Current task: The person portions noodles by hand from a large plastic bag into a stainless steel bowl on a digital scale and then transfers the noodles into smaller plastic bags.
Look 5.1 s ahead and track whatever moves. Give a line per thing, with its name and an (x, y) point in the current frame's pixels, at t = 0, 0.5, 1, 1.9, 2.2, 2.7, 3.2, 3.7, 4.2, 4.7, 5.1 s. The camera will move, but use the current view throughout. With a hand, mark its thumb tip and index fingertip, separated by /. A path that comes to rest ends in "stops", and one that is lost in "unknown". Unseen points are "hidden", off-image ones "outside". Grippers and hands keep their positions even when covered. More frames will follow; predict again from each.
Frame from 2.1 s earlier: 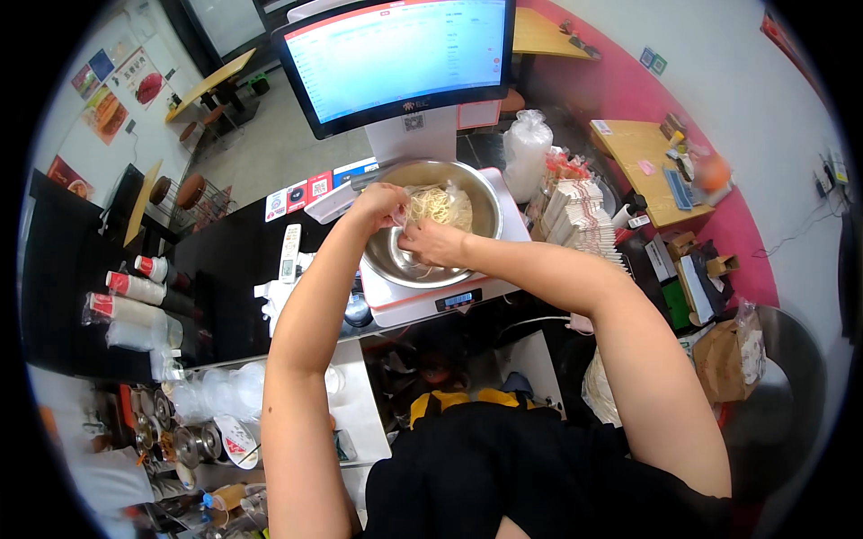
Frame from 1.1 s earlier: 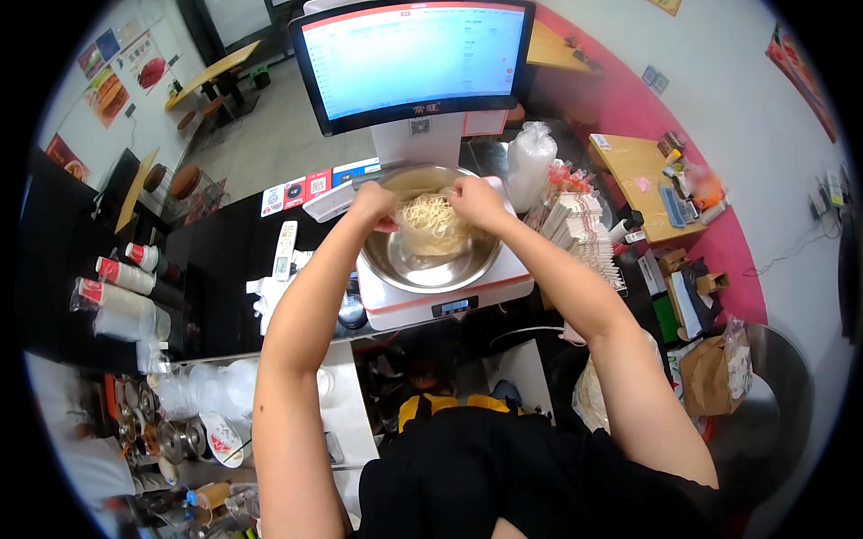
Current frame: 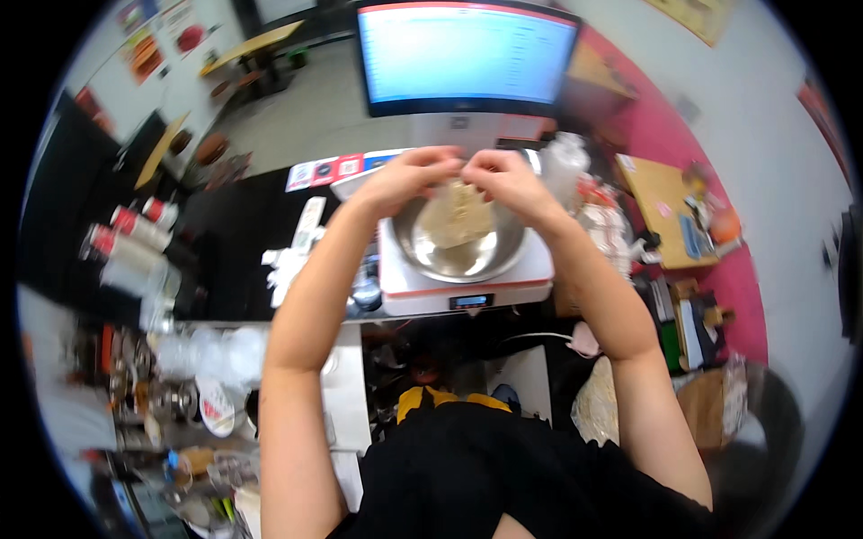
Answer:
small clear bag of noodles: (456, 214) (314, 234) (230, 267) (259, 276) stops
large plastic bag of noodles: (596, 404) (596, 404) (596, 404) (631, 396) (625, 397) (638, 401) (651, 398) (649, 399) (641, 400) (648, 398) (635, 399)
left hand: (452, 158)/(452, 169) (259, 146)/(267, 154) (212, 261)/(213, 262) (619, 368)/(630, 366) (622, 350)/(639, 343) (646, 354)/(658, 344) (681, 347)/(681, 345) stops
right hand: (467, 170)/(467, 179) (355, 155)/(363, 157) (597, 270)/(593, 271) (652, 372)/(662, 382) (645, 371)/(647, 374) (609, 409)/(612, 399) (655, 407)/(657, 405) (612, 418)/(611, 409) (654, 397)/(655, 393) (616, 416)/(619, 415) (599, 409)/(622, 372)

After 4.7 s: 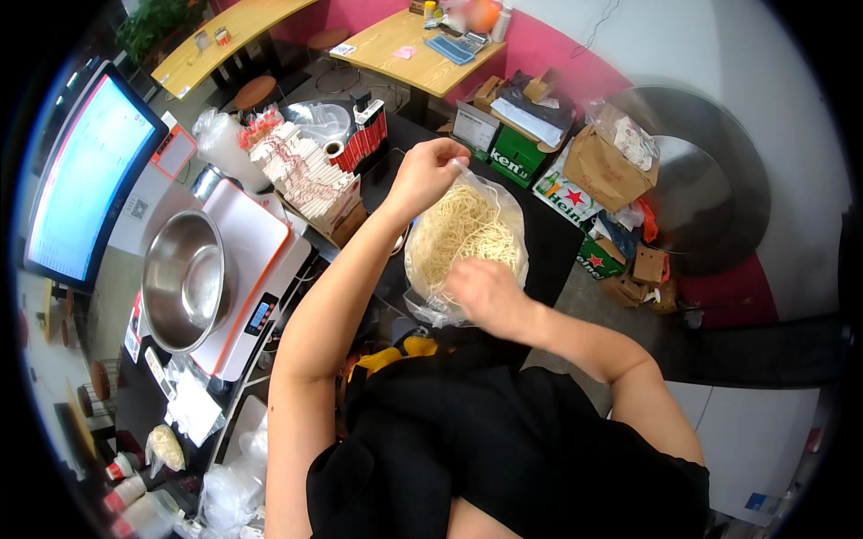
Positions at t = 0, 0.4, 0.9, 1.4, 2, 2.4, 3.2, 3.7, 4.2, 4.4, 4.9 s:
large plastic bag of noodles: (465, 245) (465, 252) (462, 254) (463, 253) (461, 252) (461, 253) (457, 260) stops
large bunch of noodles: hidden hidden hidden hidden hidden (484, 234) (500, 224) (524, 184) (512, 206) (521, 202) (536, 165)
left hand: (463, 162)/(464, 156) (468, 164)/(468, 160) (462, 170)/(461, 164) (420, 285)/(410, 261) (420, 269)/(422, 246) stops
right hand: (457, 287)/(460, 284) (458, 281)/(445, 231) (478, 244)/(474, 217) (485, 258)/(479, 209) (484, 238)/(473, 210) (497, 271)/(496, 236) (509, 235)/(494, 197) (549, 198)/(509, 141) (524, 217)/(516, 181) (522, 220)/(507, 179) (564, 145)/(540, 113)

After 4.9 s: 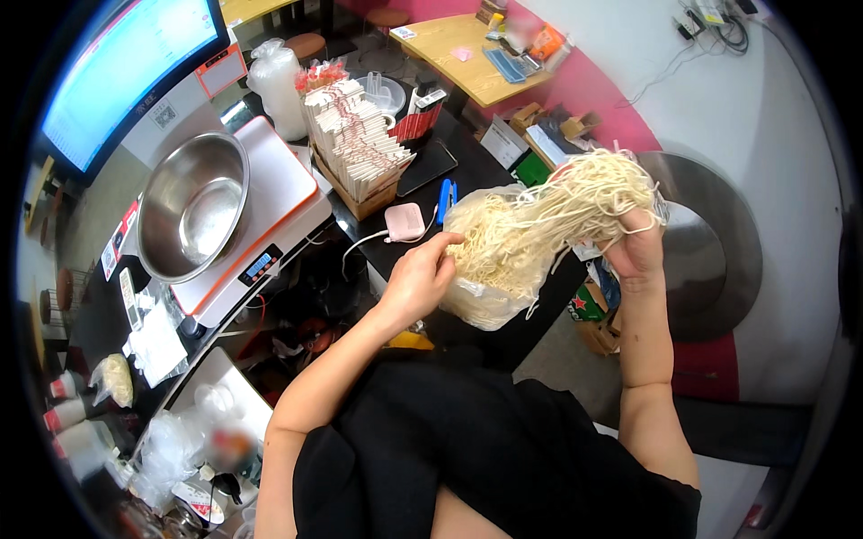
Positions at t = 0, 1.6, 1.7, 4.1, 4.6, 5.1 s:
large bunch of noodles: (591, 198) (651, 160) (642, 165) hidden hidden hidden
left hand: (449, 259)/(457, 240) (481, 299)/(475, 293) (483, 300)/(477, 297) (478, 304)/(485, 301) (491, 294)/(499, 269) (491, 302)/(498, 285)
right hand: (623, 189)/(606, 154) (720, 165)/(677, 114) (707, 151)/(676, 111) unknown

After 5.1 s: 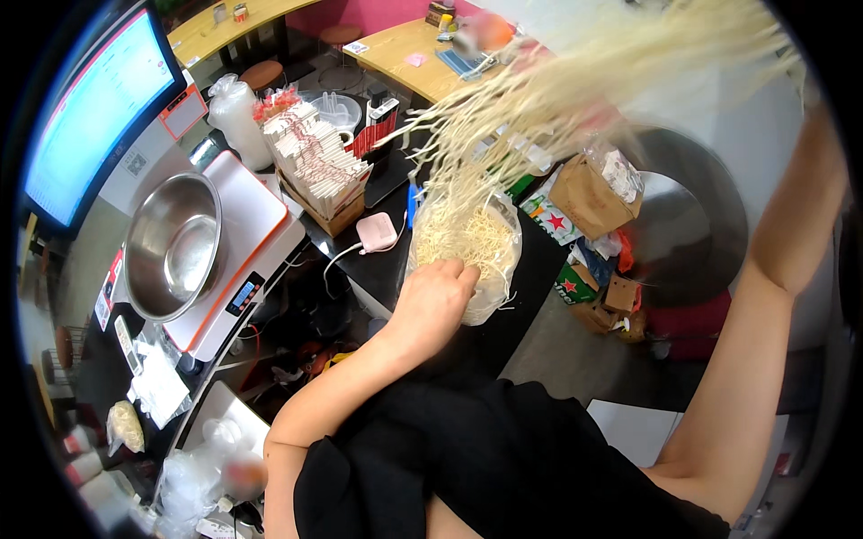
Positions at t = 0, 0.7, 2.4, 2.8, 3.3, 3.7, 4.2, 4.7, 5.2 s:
large bunch of noodles: hidden (615, 75) hidden (110, 161) (189, 260) stops
left hand: (467, 296)/(470, 277) (573, 212)/(517, 60) unknown

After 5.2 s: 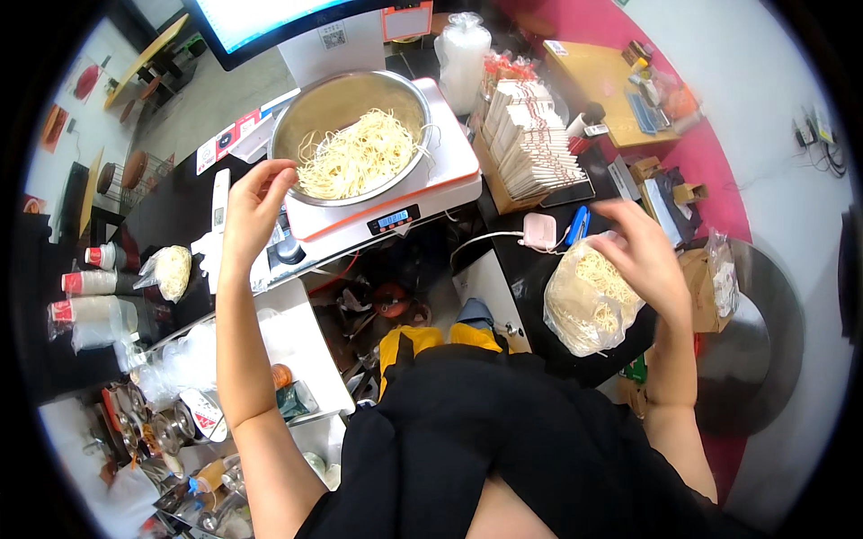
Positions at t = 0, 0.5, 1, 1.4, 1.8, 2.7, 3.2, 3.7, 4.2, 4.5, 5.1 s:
small clump of noodle strands: hidden hidden hidden (336, 84) (311, 27) (319, 37) (350, 30) (319, 37) (341, 50) (329, 68) (331, 69)
left hand: (291, 173)/(296, 168) (299, 200)/(300, 193) (305, 199)/(300, 192) (312, 198)/(303, 184) (307, 197)/(298, 185) outside outside outside (329, 62)/(330, 64) (314, 46)/(316, 47) (317, 32)/(322, 34)
right hand: (594, 242)/(600, 214) (411, 161)/(410, 146) (372, 127)/(362, 126) (335, 53)/(339, 57) outside unknown

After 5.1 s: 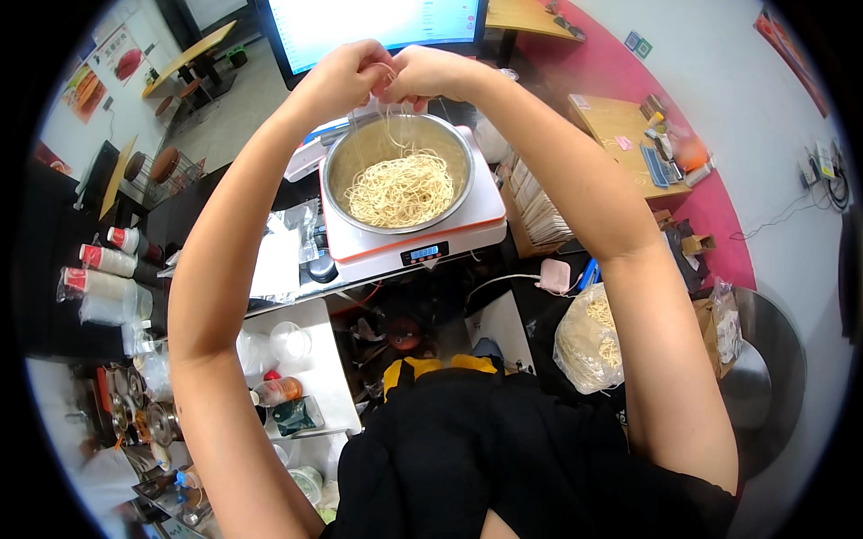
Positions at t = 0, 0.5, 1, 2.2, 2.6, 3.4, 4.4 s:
small clump of noodle strands: (394, 108) (389, 72) (384, 28) (408, 66) (645, 124) hidden hidden
empty clear plastic bag: (297, 225) (297, 225) (297, 225) (297, 225) (297, 225) (297, 225) (270, 220)
left hand: (386, 72)/(389, 75) (382, 158)/(383, 156) (413, 37)/(411, 21) (412, 33)/(402, 19) (354, 178)/(356, 156) (298, 273)/(293, 260) (245, 238)/(264, 211)
right hand: (384, 105)/(390, 103) (406, 159)/(406, 154) outside (421, 13)/(415, 9) (713, 103)/(694, 82) (639, 302)/(641, 283) (369, 297)/(357, 297)

